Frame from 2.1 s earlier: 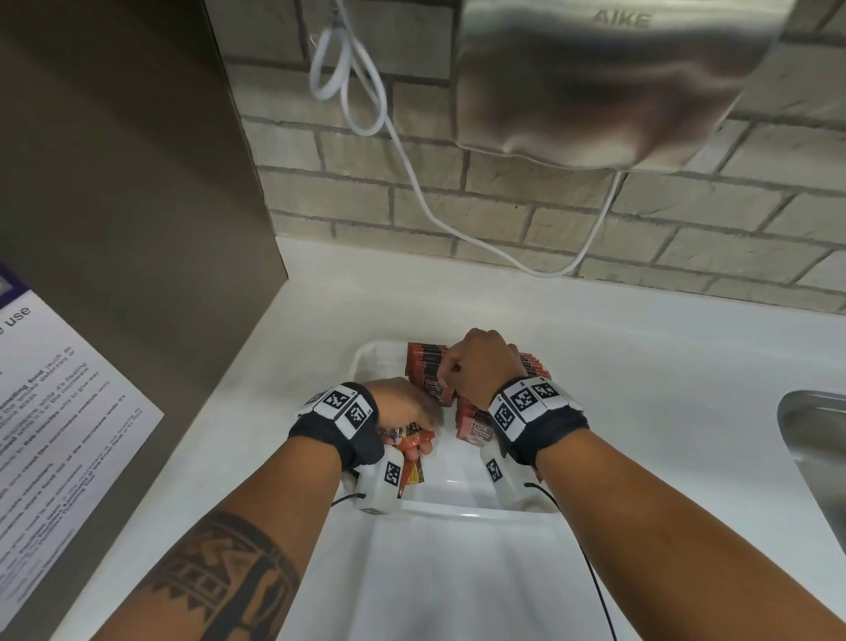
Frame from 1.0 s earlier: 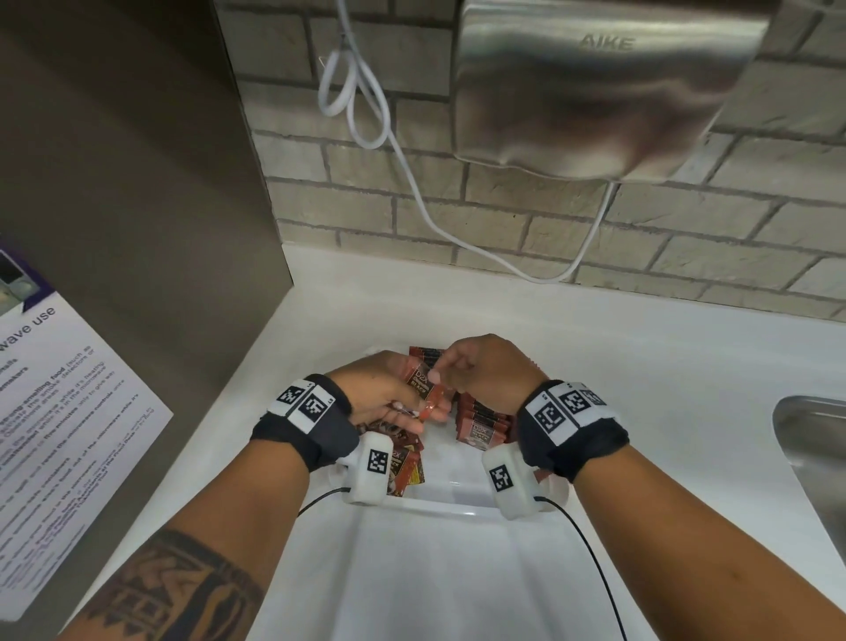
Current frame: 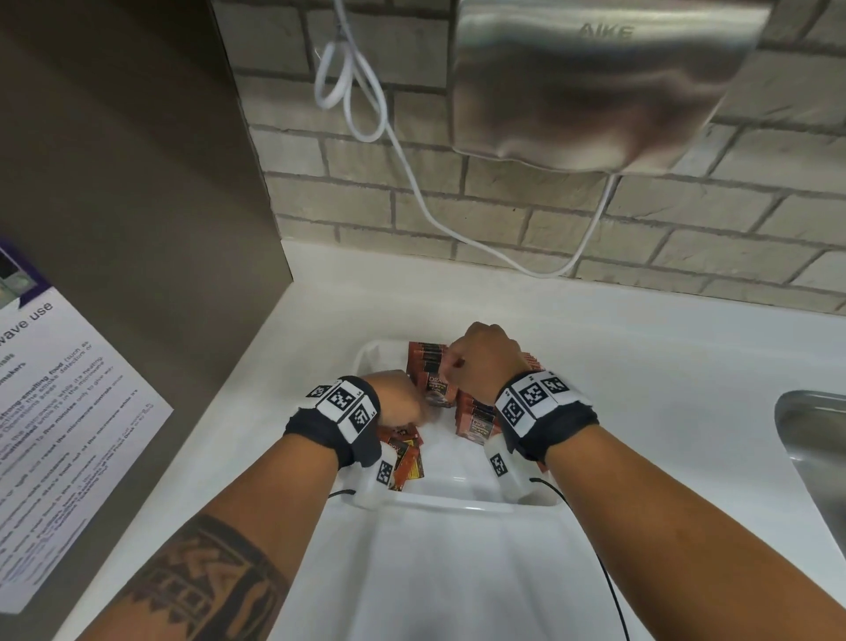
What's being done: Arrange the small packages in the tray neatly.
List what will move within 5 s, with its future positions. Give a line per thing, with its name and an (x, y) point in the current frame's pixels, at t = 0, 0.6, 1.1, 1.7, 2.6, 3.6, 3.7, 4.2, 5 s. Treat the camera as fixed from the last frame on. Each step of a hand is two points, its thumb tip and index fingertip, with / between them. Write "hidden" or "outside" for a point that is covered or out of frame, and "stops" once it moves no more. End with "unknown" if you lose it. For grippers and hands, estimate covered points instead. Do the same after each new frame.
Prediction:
bunch of orange packets: (403, 456) (403, 456) (403, 456) (390, 453) (375, 454) (480, 387) (480, 391) (411, 374) (404, 378)
left hand: (432, 423)/(420, 422) (425, 419)/(427, 418) (411, 417)/(409, 412) (388, 428)/(380, 406) (356, 419)/(370, 414) (466, 348)/(485, 356) (466, 351)/(481, 356) (420, 342)/(429, 340) (409, 330)/(418, 320)
right hand: (450, 371)/(441, 380) (444, 377)/(438, 380) (457, 351)/(444, 360) (410, 457)/(422, 435) (397, 451)/(407, 453) (470, 380)/(467, 375) (471, 384)/(466, 380) (427, 373)/(447, 377) (449, 384)/(448, 374)

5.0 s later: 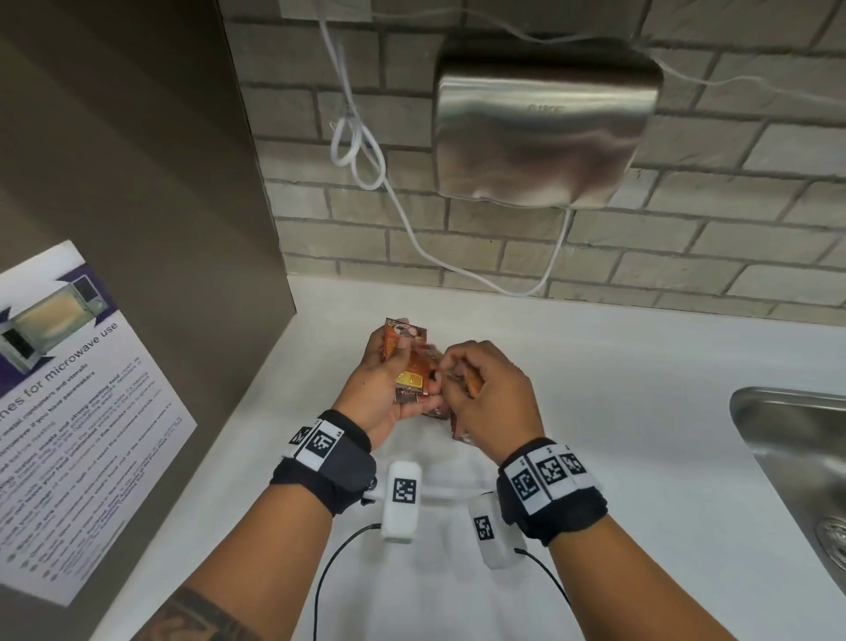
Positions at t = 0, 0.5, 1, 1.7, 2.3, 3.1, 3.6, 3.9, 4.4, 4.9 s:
bunch of orange packets: (412, 362) (427, 364) (432, 372) (436, 377) (450, 375) (437, 361) (449, 371) (472, 362) (470, 347) (493, 360)
left hand: (411, 336)/(416, 329) (431, 365)/(429, 348) (442, 373)/(444, 357) (439, 356)/(438, 334) (464, 398)/(453, 352) (433, 358)/(426, 337) (444, 375)/(433, 359) (432, 345)/(432, 347) (436, 371)/(422, 336) (423, 360)/(429, 355)
right hand: (445, 379)/(444, 369) (438, 379)/(470, 347) (440, 383)/(450, 352) (472, 385)/(455, 362) (460, 351)/(464, 340) (458, 412)/(440, 387) (452, 391)/(450, 369) (466, 377)/(452, 356) (465, 347)/(464, 331) (471, 338)/(465, 344)

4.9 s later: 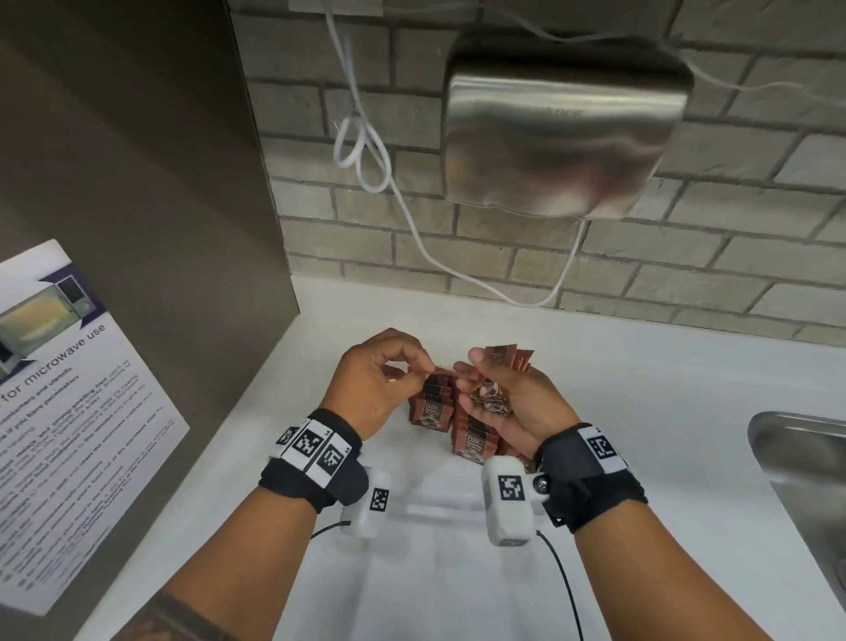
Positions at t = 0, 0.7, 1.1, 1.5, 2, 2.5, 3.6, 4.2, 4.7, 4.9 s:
bunch of orange packets: (497, 377) (455, 401) (465, 401) (446, 407) (439, 379) (434, 400) (396, 461) (409, 455) (410, 422) (415, 413)
orange coffee packet: hidden hidden hidden hidden hidden (436, 379) (428, 410) (432, 413) hidden hidden
left hand: (422, 374)/(428, 370) (425, 370)/(436, 373) (466, 438)/(494, 357) (442, 420)/(478, 363) (463, 417)/(464, 351) (462, 403)/(456, 375) (419, 463)/(414, 458) (430, 457)/(423, 455) (433, 423)/(433, 419) (439, 411)/(440, 405)
right hand: (474, 353)/(468, 358) (435, 404)/(420, 395) (434, 390)/(427, 387) (437, 385)/(433, 387) (447, 383)/(442, 377) (449, 367)/(448, 362) (447, 398)/(440, 409) (445, 403)/(440, 407) (428, 399)/(435, 394) (435, 393)/(438, 387)

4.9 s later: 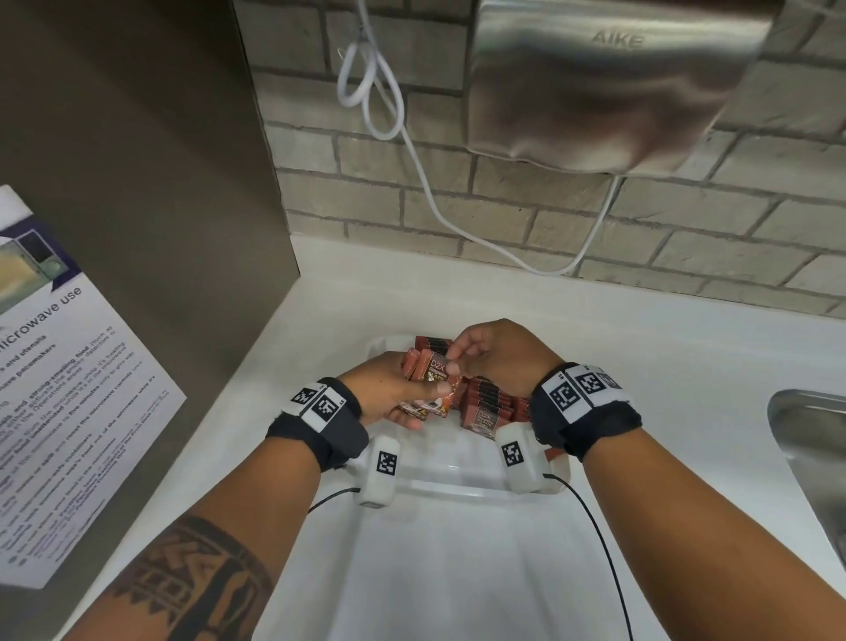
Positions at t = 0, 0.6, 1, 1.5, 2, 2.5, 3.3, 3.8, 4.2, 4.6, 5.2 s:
bunch of orange packets: (426, 387) (421, 418) (438, 432) (438, 431) hidden hidden (422, 347) (407, 435) (411, 434) stops
orange coffee packet: (436, 371) (443, 376) (444, 392) (446, 392) (446, 394) (447, 396) (445, 399) hidden hidden hidden hidden
orange coffee packet: hidden hidden hidden hidden hidden hidden (444, 346) (447, 401) stops
left hand: (451, 386)/(452, 379) (418, 415)/(407, 419) (425, 442)/(428, 442) (431, 441)/(428, 438) (431, 434)/(439, 433) (427, 435)/(422, 439) (450, 374)/(455, 358) (435, 437)/(421, 437) (437, 432)/(417, 439) (440, 433)/(419, 441) (434, 428)/(424, 434)
right hand: (447, 367)/(450, 361) (457, 367)/(450, 373) (454, 374)/(455, 382) (454, 378)/(453, 375) (451, 393)/(456, 382) (460, 376)/(456, 379) (455, 335)/(458, 333) (449, 377)/(449, 380) (453, 377)/(452, 384) (452, 380)/(447, 381) (452, 398)/(454, 381)

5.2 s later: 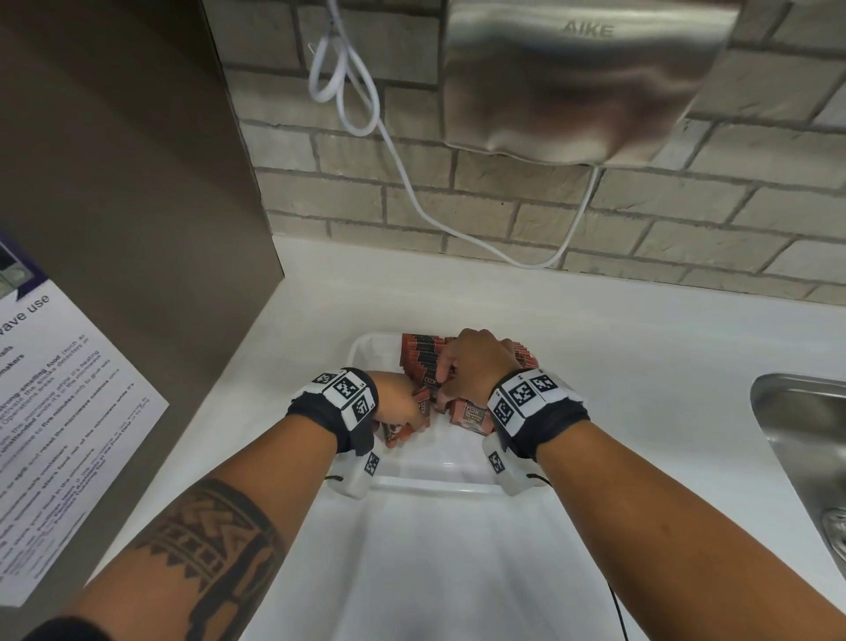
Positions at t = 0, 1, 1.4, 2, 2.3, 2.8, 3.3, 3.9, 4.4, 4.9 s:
bunch of orange packets: (402, 430) (410, 357) (388, 369) (399, 437) (399, 437) (396, 437) hidden hidden hidden hidden
orange coffee packet: hidden (423, 361) (425, 360) (432, 399) (433, 402) (434, 399) (430, 402) hidden hidden hidden
orange coffee packet: hidden hidden hidden hidden hidden hidden (427, 355) (431, 395) (432, 400) (435, 401)
left hand: (422, 425)/(412, 431) (432, 390)/(446, 366) (414, 394)/(403, 389) (428, 436)/(414, 435) (430, 435)/(412, 435) (424, 434)/(416, 435) (431, 389)/(429, 381) (428, 426)/(427, 425) (425, 435)/(416, 426) (432, 435)/(419, 430)
right hand: (439, 395)/(440, 377) (435, 352)/(438, 348) (444, 349)/(442, 345) (437, 384)/(441, 383) (439, 383)/(436, 389) (441, 377)/(436, 379) (447, 343)/(447, 346) (437, 379)/(435, 387) (437, 386)/(438, 396) (437, 386)/(436, 392)

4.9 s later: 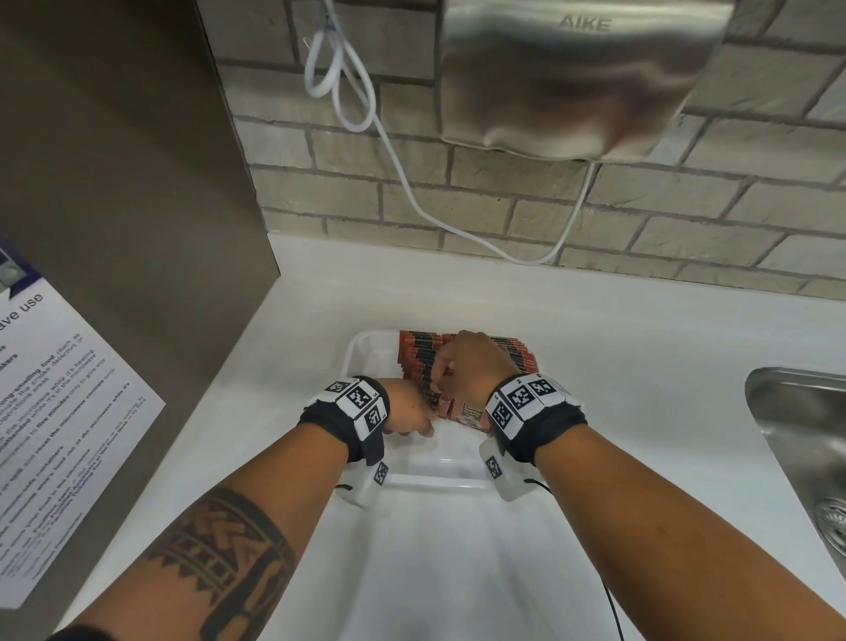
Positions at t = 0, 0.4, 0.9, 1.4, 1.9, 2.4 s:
left hand: (431, 432)/(418, 427) (417, 418)/(407, 422) (324, 372)/(332, 360) (333, 398)/(346, 372) (334, 394)/(349, 367) (294, 421)/(307, 404)
right hand: (436, 383)/(435, 389) (469, 339)/(466, 351) (564, 408)/(564, 401) (554, 423)/(552, 413) (554, 426)/(552, 417) (622, 461)/(608, 454)

